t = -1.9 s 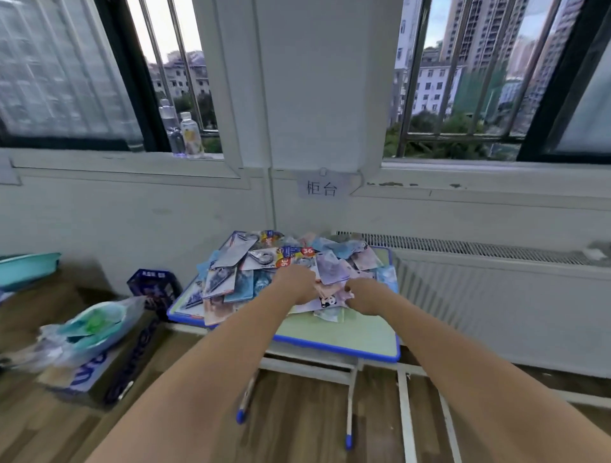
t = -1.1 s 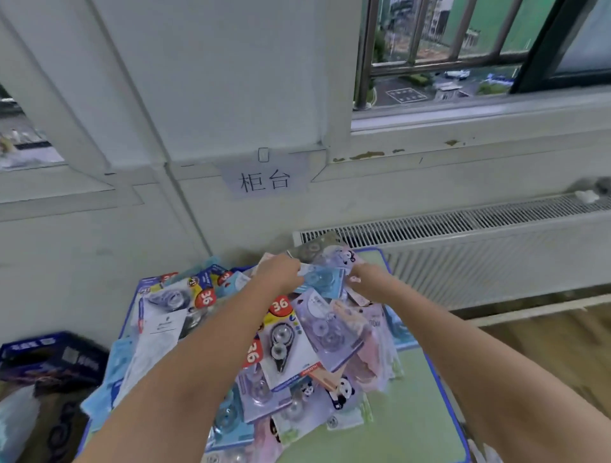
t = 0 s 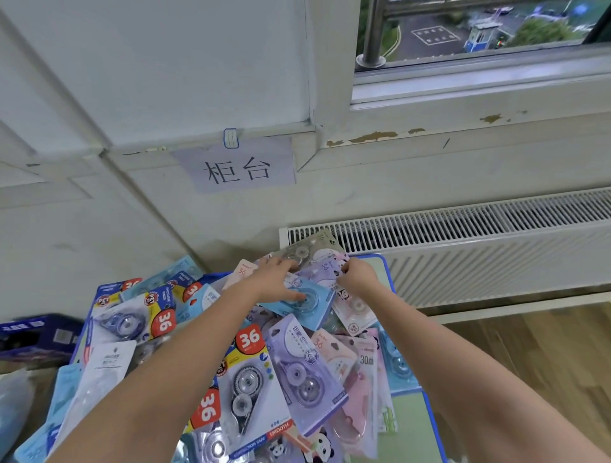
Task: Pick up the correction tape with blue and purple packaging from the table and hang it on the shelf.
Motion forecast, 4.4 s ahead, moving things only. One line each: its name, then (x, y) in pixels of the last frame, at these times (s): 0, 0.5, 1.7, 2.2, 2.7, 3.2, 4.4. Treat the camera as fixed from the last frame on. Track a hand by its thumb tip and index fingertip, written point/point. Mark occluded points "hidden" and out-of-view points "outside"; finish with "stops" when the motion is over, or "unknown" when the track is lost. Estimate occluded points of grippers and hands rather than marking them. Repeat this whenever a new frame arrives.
blue correction tape pack: (304, 302) (307, 303) (237, 318) (219, 329) (211, 298) (211, 290) hidden
purple correction tape pack: (323, 270) (333, 271) (311, 319) (278, 339) (261, 324) (267, 322) hidden
left hand: (304, 296)/(296, 259) (308, 299)/(297, 272) (253, 259)/(244, 263) (222, 261)/(240, 272) (248, 328)/(251, 309) (243, 315)/(244, 299) unknown
right hand: (346, 279)/(348, 277) (362, 277)/(356, 277) (307, 255)/(306, 263) (286, 270)/(290, 285) (278, 283)/(277, 283) (283, 333)/(293, 337) unknown

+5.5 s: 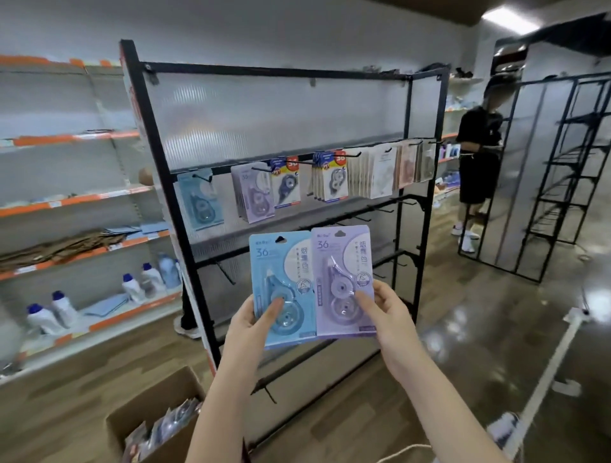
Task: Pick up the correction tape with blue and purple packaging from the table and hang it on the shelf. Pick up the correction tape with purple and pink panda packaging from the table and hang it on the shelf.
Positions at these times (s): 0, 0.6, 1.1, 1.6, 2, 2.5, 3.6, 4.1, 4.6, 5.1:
blue correction tape pack: (284, 288) (279, 224) (275, 220) (246, 207) (220, 209) (207, 199) stops
purple correction tape pack: (343, 281) (305, 202) (279, 195) (257, 192) stops
left hand: (283, 297)/(284, 287) (276, 237)/(269, 234) (271, 234)/(261, 231) (243, 221)/(234, 218) (217, 220)/(214, 221) (210, 206)/(209, 218) (197, 289)/(181, 290) outside unknown
right hand: (354, 291)/(352, 280) (309, 210)/(306, 208) (282, 201)/(280, 202) (260, 215)/(262, 224) (246, 257)/(241, 253) (246, 260)/(241, 256) (214, 265)/(202, 266) outside unknown

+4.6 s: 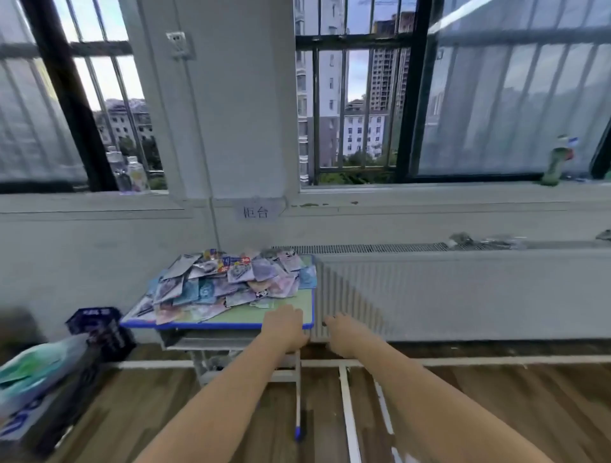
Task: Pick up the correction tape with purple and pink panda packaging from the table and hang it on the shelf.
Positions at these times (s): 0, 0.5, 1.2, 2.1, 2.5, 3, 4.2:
purple correction tape pack: (264, 269) (264, 269) (264, 269) (275, 265) (274, 256) (271, 216) (582, 443)
pink panda correction tape pack: hidden (290, 259) (290, 259) (292, 259) (294, 249) (299, 218) outside
left hand: (309, 332)/(296, 319) (272, 282)/(275, 267) (266, 267)/(262, 268) (271, 265)/(261, 254) (273, 257)/(270, 260) (270, 218)/(269, 221) (552, 392)/(558, 431)
right hand: (329, 338)/(326, 318) (298, 278)/(299, 270) (292, 263)/(295, 261) (291, 260)/(302, 259) (294, 250)/(297, 255) (298, 223)/(299, 224) outside

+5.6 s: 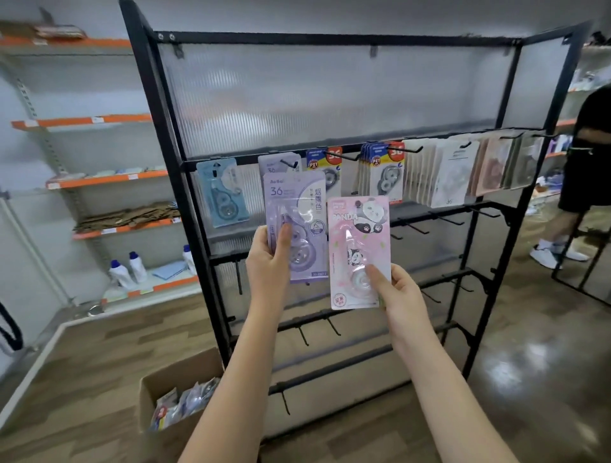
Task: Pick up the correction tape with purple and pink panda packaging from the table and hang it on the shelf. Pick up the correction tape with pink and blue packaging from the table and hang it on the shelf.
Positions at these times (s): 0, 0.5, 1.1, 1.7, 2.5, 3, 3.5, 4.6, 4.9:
purple correction tape pack: (297, 226) (298, 202) (283, 193) stops
pink panda correction tape pack: (359, 252) (350, 220) (344, 233) (389, 284) (361, 268) (345, 258) stops
left hand: (288, 224)/(289, 241) (296, 197)/(297, 213) (288, 208)/(285, 227) (351, 269)/(343, 270) (342, 290)/(331, 288) (335, 285)/(326, 284) (323, 261)/(312, 256) unknown
right hand: (365, 267)/(362, 265) (362, 223)/(356, 224) (353, 236)/(350, 237) (396, 292)/(394, 294) (367, 271)/(368, 277) (352, 264)/(355, 276) (337, 277)/(332, 271) unknown

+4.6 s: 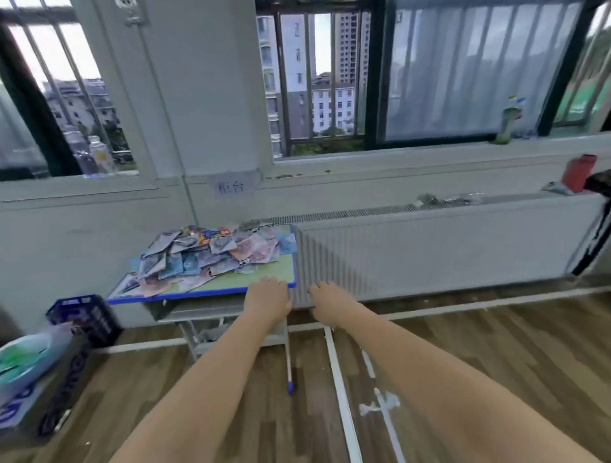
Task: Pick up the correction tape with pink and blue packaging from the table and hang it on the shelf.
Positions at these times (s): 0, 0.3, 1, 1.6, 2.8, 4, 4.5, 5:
peach-pink correction tape pack: (248, 247) (248, 247) (248, 247) (259, 243) (253, 217) (366, 175) outside hidden
blue correction tape pack: (286, 243) (286, 243) (286, 243) (287, 244) (280, 209) (359, 169) outside hidden
left hand: (291, 297)/(280, 289) (257, 262)/(247, 259) (258, 240)/(254, 238) (256, 248)/(248, 236) (251, 209)/(250, 210) (376, 162)/(372, 166) outside unknown
right hand: (313, 303)/(312, 286) (284, 267)/(285, 257) (284, 250)/(288, 249) (287, 246)/(299, 248) (282, 217)/(284, 216) (374, 204)/(400, 202) outside unknown

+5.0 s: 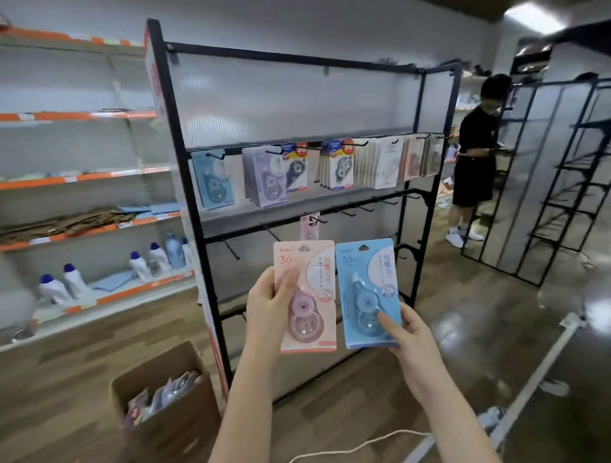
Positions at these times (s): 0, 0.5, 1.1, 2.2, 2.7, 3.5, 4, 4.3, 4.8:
peach-pink correction tape pack: (305, 296) (324, 237) (316, 200) (235, 208) (244, 207) (396, 189) (439, 164) (430, 154) (427, 155)
blue correction tape pack: (368, 293) (372, 219) (365, 182) (238, 171) (232, 157) hidden hidden hidden hidden
left hand: (295, 270)/(299, 277) (316, 220)/(318, 225) (306, 183)/(305, 188) (223, 190)/(220, 200) (233, 195)/(233, 197) (390, 177)/(391, 180) (434, 152)/(433, 159) (426, 145)/(425, 151) (423, 145)/(419, 154)
right hand: (375, 315)/(373, 300) (375, 240)/(365, 244) (354, 201)/(341, 207) (230, 192)/(230, 194) (236, 206)/(237, 207) (391, 217)/(390, 220) (438, 204)/(438, 200) (430, 195)/(425, 189) (419, 193)/(412, 188)

